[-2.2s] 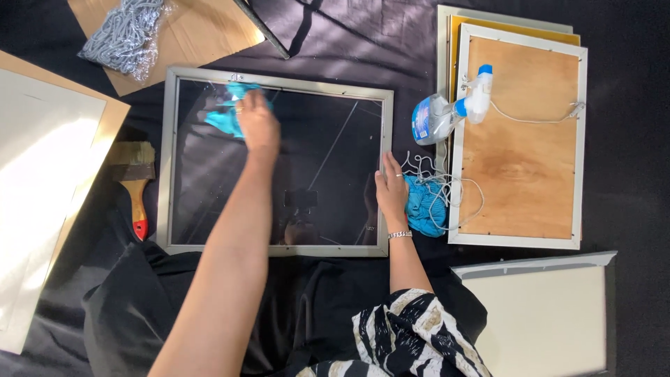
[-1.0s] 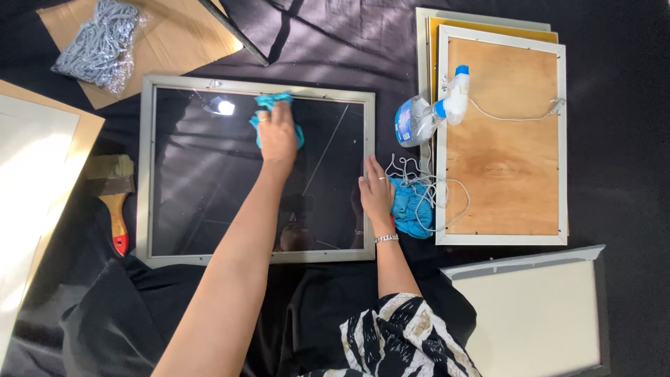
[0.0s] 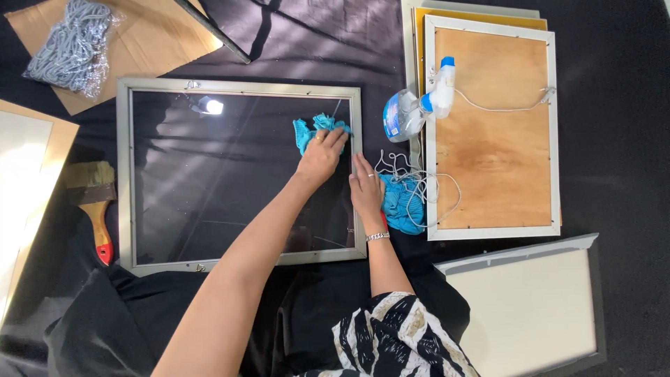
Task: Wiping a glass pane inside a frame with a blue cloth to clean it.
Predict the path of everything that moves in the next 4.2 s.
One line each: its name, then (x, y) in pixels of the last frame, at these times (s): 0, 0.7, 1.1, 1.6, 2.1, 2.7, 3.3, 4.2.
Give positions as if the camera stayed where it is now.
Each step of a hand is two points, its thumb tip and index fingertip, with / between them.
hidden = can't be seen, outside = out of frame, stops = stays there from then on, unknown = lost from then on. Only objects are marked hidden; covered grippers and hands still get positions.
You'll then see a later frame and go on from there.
small crumpled blue cloth: (317, 132) (321, 135) (319, 119) (321, 171) (323, 174) (321, 201) (336, 209) (312, 231)
left hand: (337, 148)/(347, 133) (341, 151)/(351, 136) (339, 123)/(348, 107) (340, 188)/(350, 174) (343, 179)/(352, 163) (338, 222)/(351, 212) (347, 224)/(357, 215) (299, 253)/(309, 249)

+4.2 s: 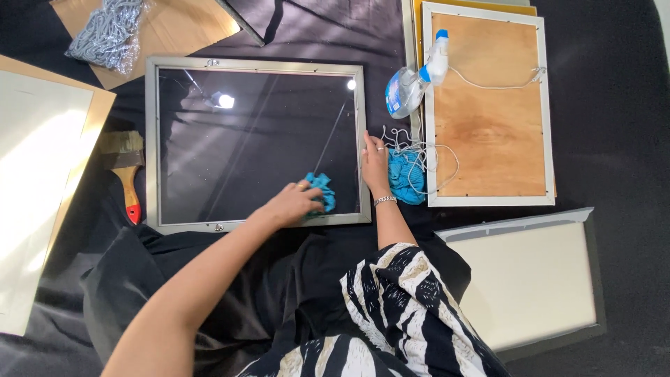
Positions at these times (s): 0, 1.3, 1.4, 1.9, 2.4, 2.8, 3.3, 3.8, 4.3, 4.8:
small crumpled blue cloth: (319, 193) (295, 197) (296, 196) (346, 192) (288, 191) (296, 188) (341, 190) (288, 190) (227, 193) (163, 194)
left hand: (308, 213)/(317, 209) (277, 208)/(294, 206) (284, 206)/(297, 206) (350, 206)/(358, 204) (272, 202)/(284, 205) (287, 201)/(300, 202) (341, 202)/(350, 201) (279, 201)/(288, 204) (213, 211)/(227, 207) (148, 208)/(163, 205)

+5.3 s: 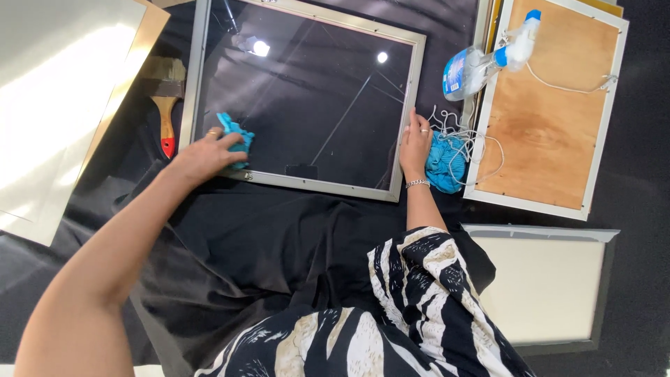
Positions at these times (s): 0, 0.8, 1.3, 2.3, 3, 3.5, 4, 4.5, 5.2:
small crumpled blue cloth: (237, 140) (340, 160) (377, 168) (269, 148) (188, 146) (209, 124) (218, 127) (221, 75) (224, 68)
left hand: (230, 158)/(244, 155) (349, 167)/(357, 172) (392, 179)/(398, 183) (258, 163)/(268, 164) (191, 148)/(192, 145) (211, 122)/(192, 107) (231, 147)/(221, 121) (223, 85)/(220, 80) (217, 66)/(221, 68)

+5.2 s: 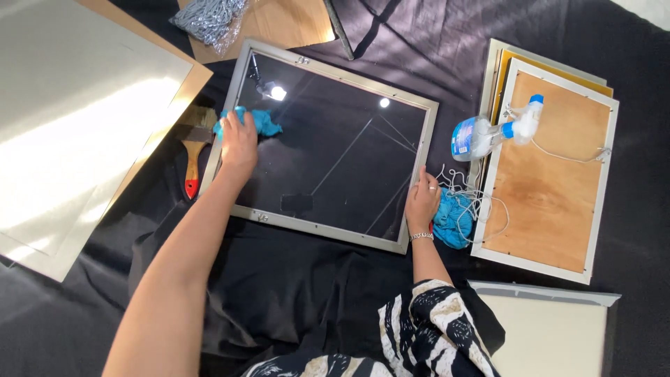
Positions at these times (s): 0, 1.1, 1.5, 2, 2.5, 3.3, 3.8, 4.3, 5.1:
small crumpled blue cloth: (249, 123) (273, 72) (275, 67) (277, 136) (276, 144) (263, 85) (271, 66) (288, 78) (374, 104)
left hand: (243, 121)/(247, 122) (267, 64)/(270, 68) (272, 81)/(270, 68) (267, 159)/(267, 144) (263, 155)/(265, 149) (252, 88)/(257, 95) (295, 76)/(273, 67) (283, 84)/(287, 75) (381, 110)/(384, 96)

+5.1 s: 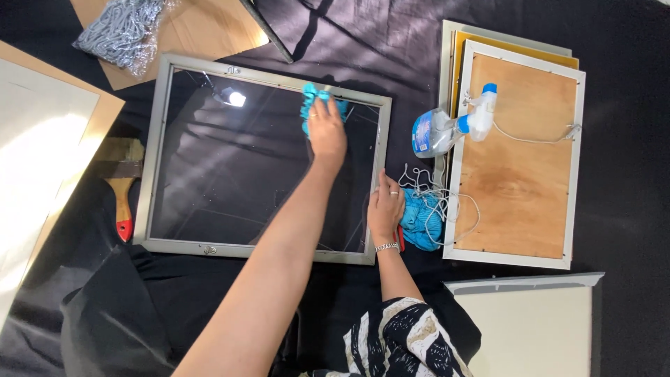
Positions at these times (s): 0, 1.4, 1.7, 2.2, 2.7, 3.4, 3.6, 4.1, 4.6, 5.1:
small crumpled blue cloth: (321, 107) (319, 125) (361, 143) (186, 130) (359, 165) (181, 156) (189, 162) (343, 193) (175, 171) (343, 192)
left hand: (330, 112)/(331, 97) (327, 144)/(331, 131) (363, 157)/(373, 148) (185, 150)/(179, 125) (367, 183)/(374, 171) (179, 171)/(181, 153) (204, 173)/(201, 157) (340, 209)/(353, 203) (178, 191)/(173, 168) (349, 217)/(357, 202)

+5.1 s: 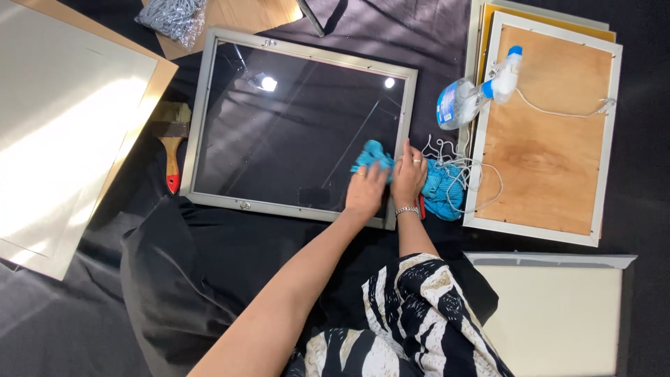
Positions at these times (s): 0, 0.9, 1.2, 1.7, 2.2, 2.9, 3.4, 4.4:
small crumpled blue cloth: (373, 159) (245, 142) (367, 164) (283, 159) (243, 154) (368, 183) (229, 171) (363, 188)
left hand: (377, 184)/(386, 169) (258, 160)/(261, 145) (378, 185)/(380, 177) (278, 170)/(284, 168) (252, 174)/(254, 165) (366, 192)/(372, 193) (212, 179)/(228, 180) (364, 200)/(372, 200)

